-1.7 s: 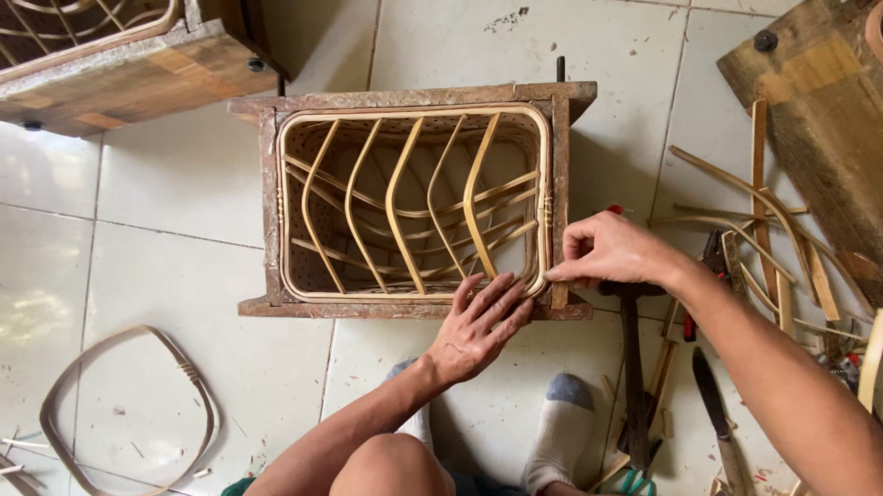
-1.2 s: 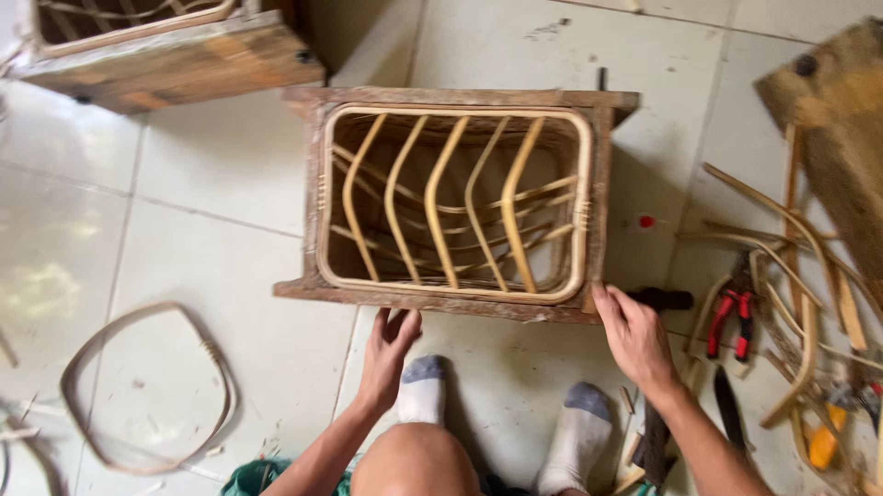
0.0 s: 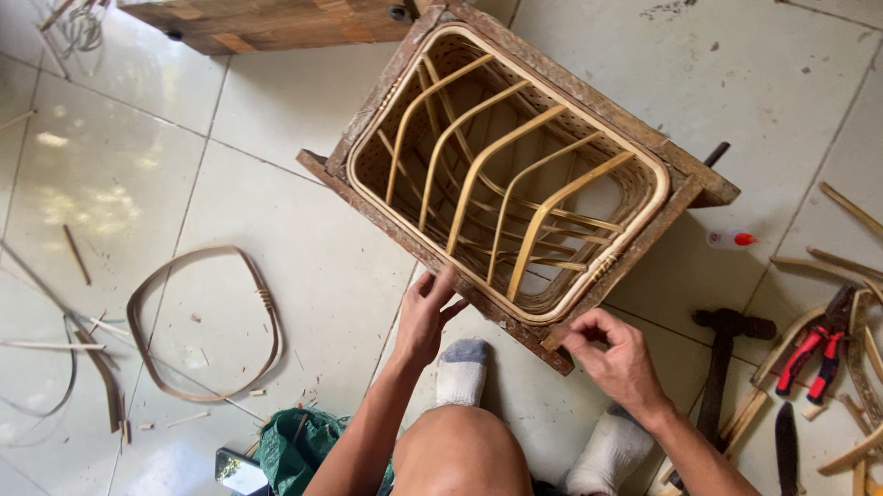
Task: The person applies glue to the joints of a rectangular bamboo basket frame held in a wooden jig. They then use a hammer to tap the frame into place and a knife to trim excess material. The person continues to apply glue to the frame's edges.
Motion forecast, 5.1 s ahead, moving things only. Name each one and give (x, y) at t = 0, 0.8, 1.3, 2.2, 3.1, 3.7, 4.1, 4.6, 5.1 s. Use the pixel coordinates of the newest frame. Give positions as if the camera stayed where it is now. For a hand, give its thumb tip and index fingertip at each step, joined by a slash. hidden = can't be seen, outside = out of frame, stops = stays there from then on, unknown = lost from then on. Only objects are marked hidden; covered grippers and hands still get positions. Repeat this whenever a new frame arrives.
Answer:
wooden jig with bamboo basket frame: (508, 179) (500, 171) (500, 171) (484, 164) (485, 164) (488, 162) (485, 162) (483, 162) (491, 181)
small white glue bottle with red nozzle: (728, 240) (728, 240) (735, 250) (592, 234) (622, 199) (656, 174) (681, 156) (719, 131) (715, 177)
left hand: (452, 272)/(459, 273) (501, 316)/(485, 307) (520, 323)/(484, 341) (535, 318)/(529, 343) (534, 321)/(531, 343) (537, 322)/(530, 345) (536, 323)/(524, 349) (521, 343)/(498, 360) (347, 143)/(335, 167)
right hand: (559, 337)/(569, 340) (697, 281)/(727, 270) (702, 244)/(725, 240) (644, 251)/(618, 229) (666, 207)/(640, 194) (682, 182)/(661, 173) (714, 168)/(681, 161) (739, 145)/(727, 130) (697, 235)/(719, 204)

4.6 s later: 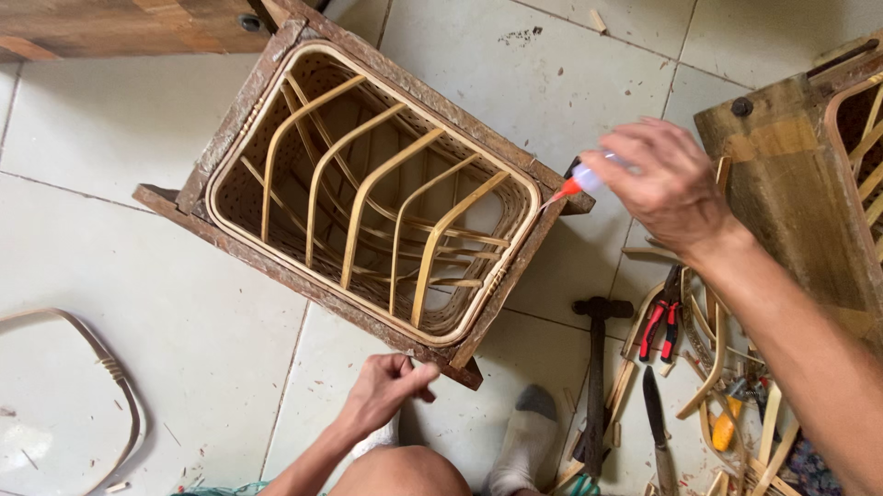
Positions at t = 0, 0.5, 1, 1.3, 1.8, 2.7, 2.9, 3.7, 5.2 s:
wooden jig with bamboo basket frame: (373, 190) (386, 203) (427, 298) (423, 294) (417, 292) (421, 294) (417, 294) (413, 306) (397, 303)
small white glue bottle with red nozzle: (586, 176) (586, 233) (513, 203) (495, 199) (493, 202) (430, 209) (424, 209) (324, 222) (244, 319)
left hand: (433, 370)/(412, 390) (210, 170)/(199, 197) (296, 381)/(287, 376) (280, 372)/(283, 375) (269, 371)/(273, 374) (275, 376)/(277, 373) (275, 378)/(274, 375) (255, 372)/(265, 384) (204, 357)/(236, 364)
right hand: (605, 169)/(594, 155) (579, 252)/(594, 222) (525, 226)/(526, 183) (512, 221)/(510, 181) (510, 221)/(505, 185) (451, 225)/(441, 190) (444, 222)/(437, 192) (348, 196)/(317, 186) (271, 296)/(242, 292)

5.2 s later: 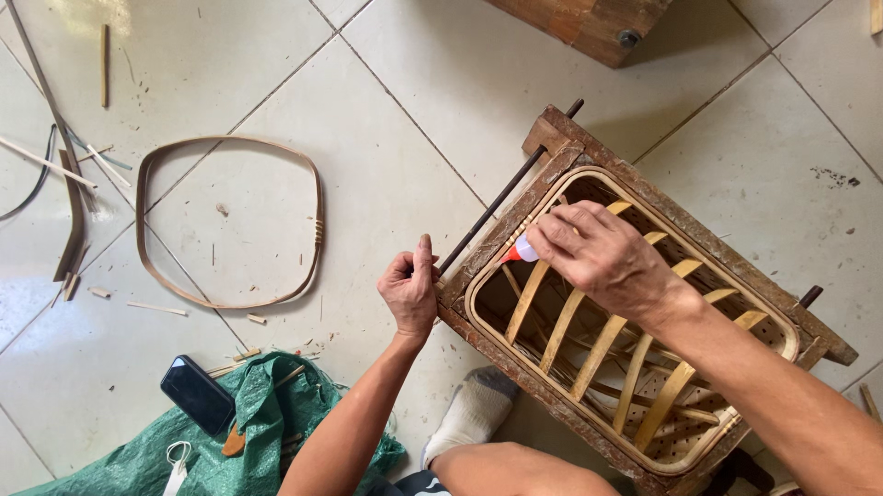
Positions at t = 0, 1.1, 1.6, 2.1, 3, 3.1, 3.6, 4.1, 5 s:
wooden jig with bamboo basket frame: (632, 317) (638, 313) (641, 303) (648, 306) (643, 307) (644, 306) (641, 303) (599, 287) (598, 303)
small white glue bottle with red nozzle: (527, 248) (550, 377) (605, 397) (594, 417) (548, 231) (547, 231) (753, 180) (765, 411) (848, 370)
left hand: (424, 243)/(435, 264) (411, 247)/(439, 273) (411, 247)/(440, 274) (415, 245)/(442, 274) (418, 238)/(445, 267) (420, 237)/(446, 266) (423, 234)/(446, 262) (415, 222)/(433, 253) (422, 226)/(434, 259)
right hand: (550, 242)/(536, 224) (546, 399)/(563, 373) (602, 421)/(623, 400) (593, 432)/(612, 420) (571, 223)/(553, 207) (571, 224)/(557, 207) (752, 206)/(774, 169) (777, 424)/(747, 410) (831, 391)/(875, 370)

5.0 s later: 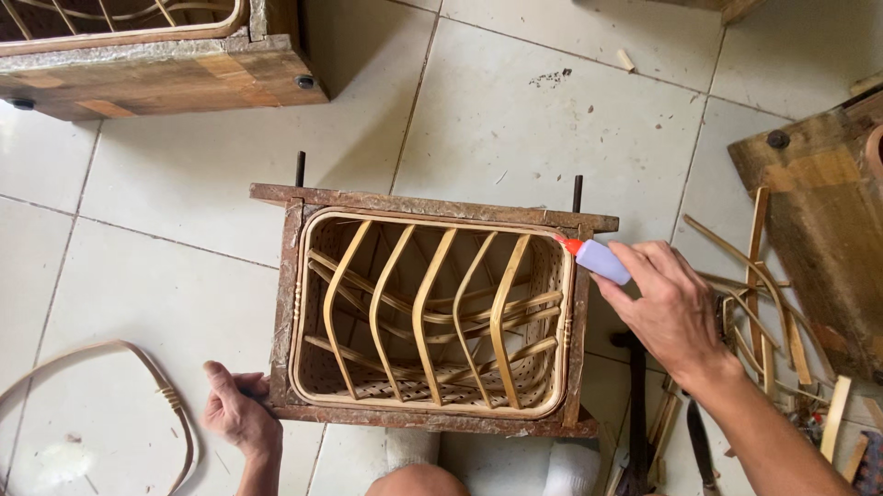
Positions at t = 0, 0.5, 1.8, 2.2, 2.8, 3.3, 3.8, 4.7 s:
wooden jig with bamboo basket frame: (432, 313) (425, 311) (405, 320) (402, 322) (400, 325) (392, 326) (393, 329) (405, 334)
small white glue bottle with red nozzle: (599, 259) (580, 250) (454, 236) (392, 227) (304, 218) (282, 231) (278, 282) (258, 373)
left hand: (208, 368)/(254, 381) (202, 369)/(249, 381) (202, 382)/(250, 389) (203, 387)/(251, 393) (200, 390)/(251, 395) stops
right hand: (600, 282)/(612, 248) (587, 270)/(592, 239) (465, 251)/(463, 223) (403, 244)/(402, 216) (317, 203)/(296, 193) (298, 216)/(275, 206) (301, 258)/(266, 261) (277, 352)/(248, 351)

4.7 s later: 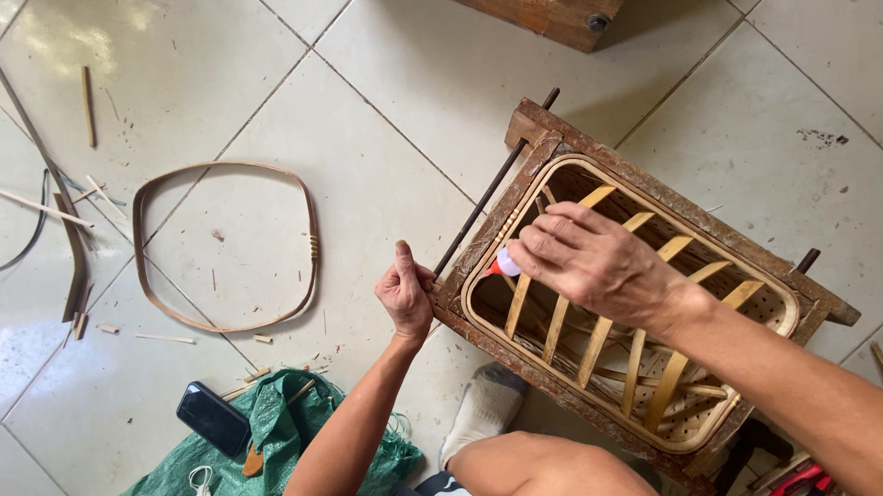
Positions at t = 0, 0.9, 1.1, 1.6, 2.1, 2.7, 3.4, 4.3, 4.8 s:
wooden jig with bamboo basket frame: (629, 303) (631, 303) (631, 305) (642, 297) stops
small white glue bottle with red nozzle: (508, 262) (556, 393) (555, 392) (676, 455) (690, 462) outside outside (825, 345) (843, 369)
left hand: (400, 249)/(429, 276) (397, 248)/(426, 276) (400, 247)/(427, 277) (404, 239)/(431, 271) (403, 237)/(429, 268) (503, 339)/(500, 314) (538, 371)/(533, 332) (373, 238)/(361, 230) (370, 211)/(390, 221)
right hand: (531, 254)/(515, 239) (542, 397)/(559, 372) (542, 395)/(558, 372) (632, 457)/(646, 428) (637, 451)/(649, 435) outside/(729, 492) (719, 461)/(682, 468) (764, 327)/(788, 332) (733, 405)/(719, 384)

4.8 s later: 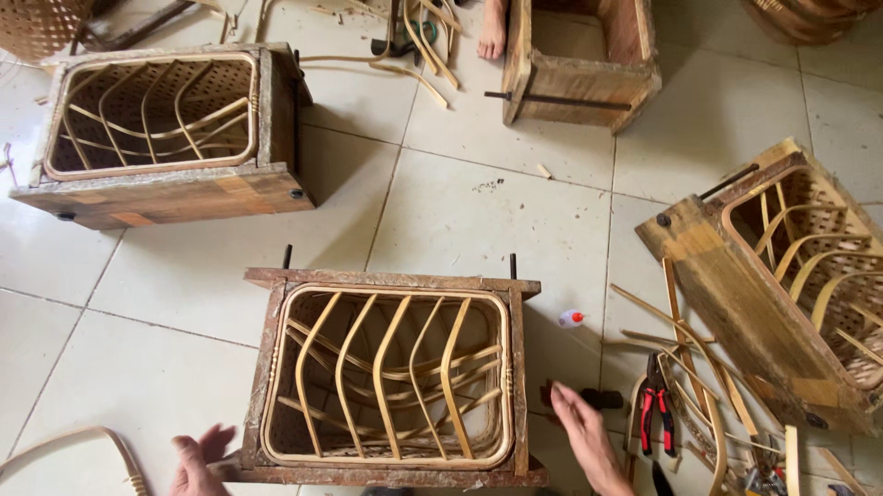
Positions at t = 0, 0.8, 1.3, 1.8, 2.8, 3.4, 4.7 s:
wooden jig with bamboo basket frame: (389, 376) (256, 393) (142, 352) stops
small white glue bottle with red nozzle: (571, 318) (571, 318) (571, 318) (571, 318) (571, 318) (571, 318) (866, 473)
left hand: (180, 442)/(219, 433) outside (191, 469)/outside (174, 401)/(106, 445) (337, 448)/(331, 431) (427, 380)/(427, 358) (745, 305)/(754, 264)
right hand: (562, 397)/(559, 384) (405, 394)/(402, 369) (375, 416)/(375, 362) (408, 436)/(407, 399) (579, 455)/(588, 420) (551, 343)/(582, 309) (816, 472)/(842, 475)

